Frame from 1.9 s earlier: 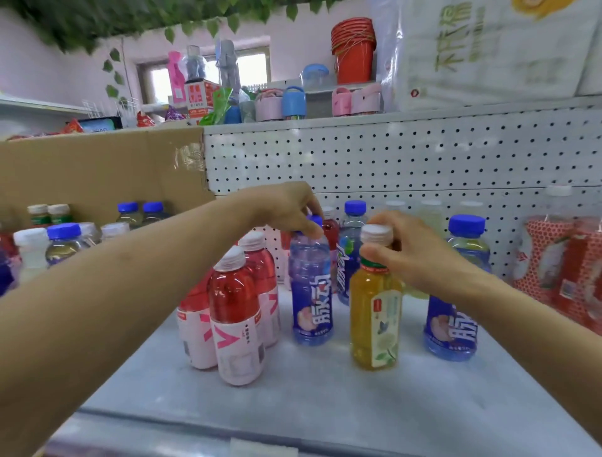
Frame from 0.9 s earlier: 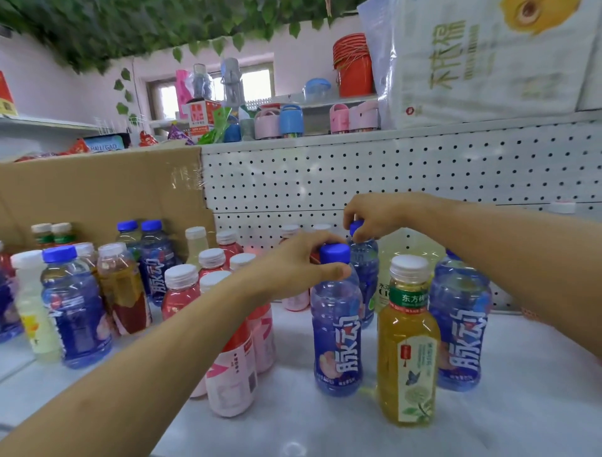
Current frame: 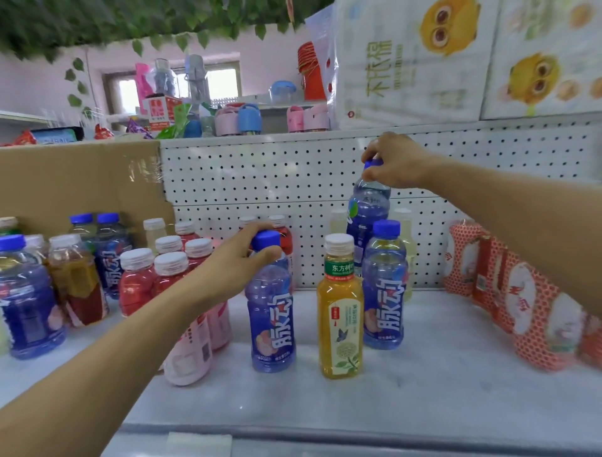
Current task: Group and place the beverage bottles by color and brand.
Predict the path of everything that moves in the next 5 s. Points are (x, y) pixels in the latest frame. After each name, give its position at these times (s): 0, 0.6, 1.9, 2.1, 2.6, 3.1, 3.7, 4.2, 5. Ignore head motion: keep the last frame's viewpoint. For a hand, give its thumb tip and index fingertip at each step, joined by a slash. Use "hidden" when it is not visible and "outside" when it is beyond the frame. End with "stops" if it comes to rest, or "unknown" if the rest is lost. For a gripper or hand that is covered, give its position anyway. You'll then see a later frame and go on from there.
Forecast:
blue peach Mizone bottle: (271, 303) (272, 310) (181, 374) (20, 455) outside outside outside outside outside
blue lime Mizone bottle: (367, 215) (447, 298) (326, 353) (179, 417) outside outside outside outside (38, 295)
left hand: (278, 245)/(278, 227) (272, 243)/(282, 256) (212, 332)/(185, 300) (69, 402)/(67, 349) outside outside outside outside outside
right hand: (364, 174)/(364, 163) (428, 227)/(431, 220) (292, 331)/(319, 292) (142, 384)/(193, 333) outside outside outside outside (31, 276)/(76, 255)

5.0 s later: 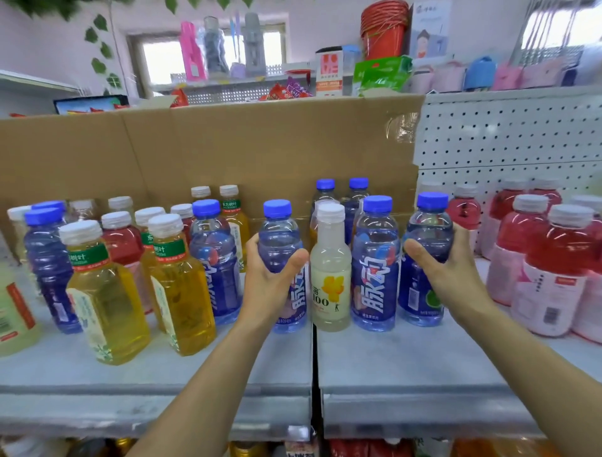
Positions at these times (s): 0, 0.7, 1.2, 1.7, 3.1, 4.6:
blue peach Mizone bottle: (281, 267) (289, 255) (291, 231) (285, 205) stops
blue peach Mizone bottle: (374, 264) (380, 268) (412, 282) (410, 282) (357, 272) (330, 236)
pale lemon C100 bottle: (330, 269) (330, 269) (330, 269) (330, 269) (275, 297) (267, 267)
amber Dongpeng energy drink bottle: (373, 240) (373, 240) (373, 240) (373, 240) (373, 240) (359, 249)
left hand: (303, 249)/(269, 230) (296, 242)/(269, 225) (295, 229)/(274, 214) (296, 213)/(296, 217) (310, 288)/(276, 263) (298, 270)/(263, 247)
right hand: (408, 240)/(434, 217) (371, 211)/(376, 200) (405, 222)/(406, 206) (402, 224)/(404, 209) (335, 256)/(358, 227) (336, 210)/(350, 203)

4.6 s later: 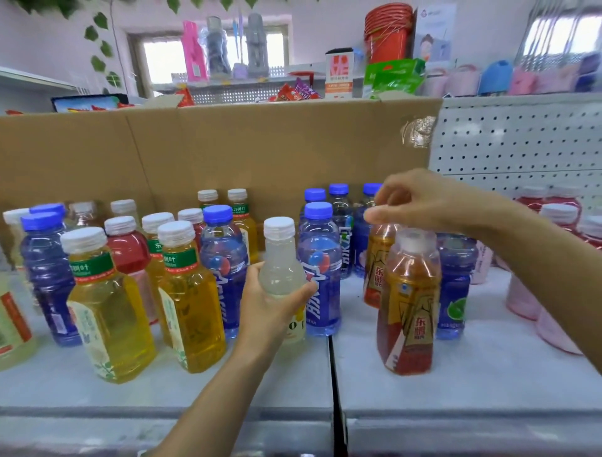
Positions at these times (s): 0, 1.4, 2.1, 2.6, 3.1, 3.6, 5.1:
pale lemon C100 bottle: (282, 278) (302, 264) (300, 277) (338, 282) (349, 286) (349, 286) hidden
amber Dongpeng energy drink bottle: (409, 303) (409, 303) (409, 303) (409, 303) (419, 304) (384, 306) outside
amber Dongpeng energy drink bottle: (379, 259) (399, 190) (402, 256) (501, 329) (518, 326) (499, 324) outside
left hand: (316, 282)/(278, 257) (326, 263)/(294, 243) (326, 284)/(300, 255) (365, 283)/(332, 255) (461, 306)/(402, 260) (417, 298)/(383, 268) outside
right hand: (361, 219)/(372, 211) (390, 140)/(379, 125) (402, 144)/(386, 131) (468, 248)/(448, 233) (468, 328)/(479, 272) (439, 317)/(445, 279) outside

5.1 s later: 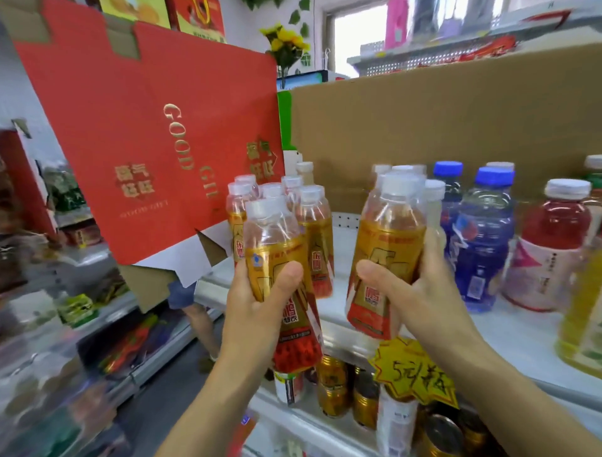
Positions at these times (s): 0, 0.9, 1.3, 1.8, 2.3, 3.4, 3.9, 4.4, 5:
amber Dongpeng energy drink bottle: (282, 285) (237, 181) (239, 148) (321, 140) (335, 243) (344, 224) stops
amber Dongpeng energy drink bottle: (386, 256) (349, 239) (351, 174) stops
amber Dongpeng energy drink bottle: (315, 241) (315, 241) (315, 241) (312, 249) (335, 230) (321, 212) stops
pale lemon C100 bottle: (305, 173) (305, 173) (305, 173) (305, 173) (305, 173) (305, 173) (303, 172) (293, 119) (333, 165)
left hand: (294, 266)/(275, 237) (243, 167)/(254, 163) (246, 133)/(259, 136) (305, 249)/(345, 191) (335, 220)/(356, 170) (304, 151)/(307, 144) (309, 172)/(307, 167) (297, 71)/(299, 69) (335, 64)/(349, 92)
right hand: (361, 263)/(392, 227) (345, 201)/(341, 185) (315, 130)/(323, 138) (310, 113)/(334, 84) (316, 229)/(342, 192) (340, 211)/(361, 171) (332, 202)/(355, 160) (319, 140)/(335, 104) (306, 174)/(347, 153)

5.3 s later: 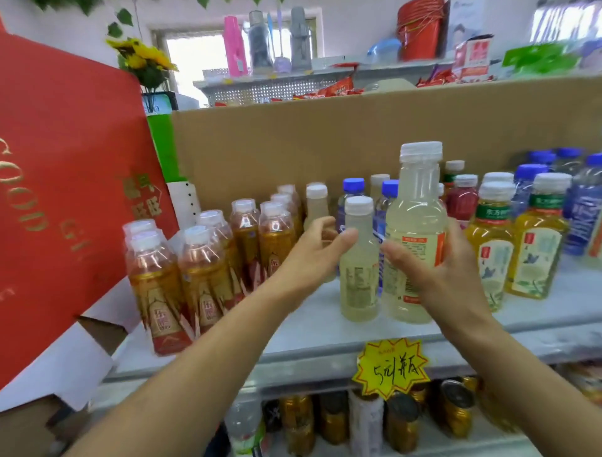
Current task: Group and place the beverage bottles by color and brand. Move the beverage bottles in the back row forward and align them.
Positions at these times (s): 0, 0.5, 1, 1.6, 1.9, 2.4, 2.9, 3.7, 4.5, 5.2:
pale lemon C100 bottle: (415, 234) (454, 264) (539, 289) outside outside outside outside outside outside outside
pale lemon C100 bottle: (359, 261) (360, 259) (416, 278) outside outside outside outside outside outside outside
left hand: (354, 228)/(341, 220) (384, 278)/(358, 253) (440, 281)/(419, 270) outside outside outside outside outside outside outside
right hand: (388, 244)/(409, 216) (407, 271)/(423, 244) (473, 290)/(492, 265) outside outside outside outside outside outside outside

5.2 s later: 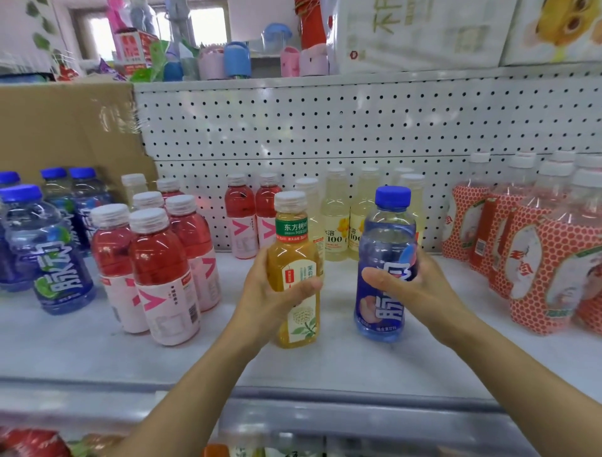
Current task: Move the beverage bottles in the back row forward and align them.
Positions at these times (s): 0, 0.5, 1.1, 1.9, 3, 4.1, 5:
yellow tea bottle with green neck label: (294, 270) (218, 313) outside outside outside outside outside
blue peach Mizone bottle: (386, 266) (327, 300) outside outside outside stops
left hand: (322, 280)/(293, 240) (241, 303)/(222, 281) outside outside outside outside outside
right hand: (369, 275)/(377, 239) (295, 311)/(314, 269) outside outside outside outside outside

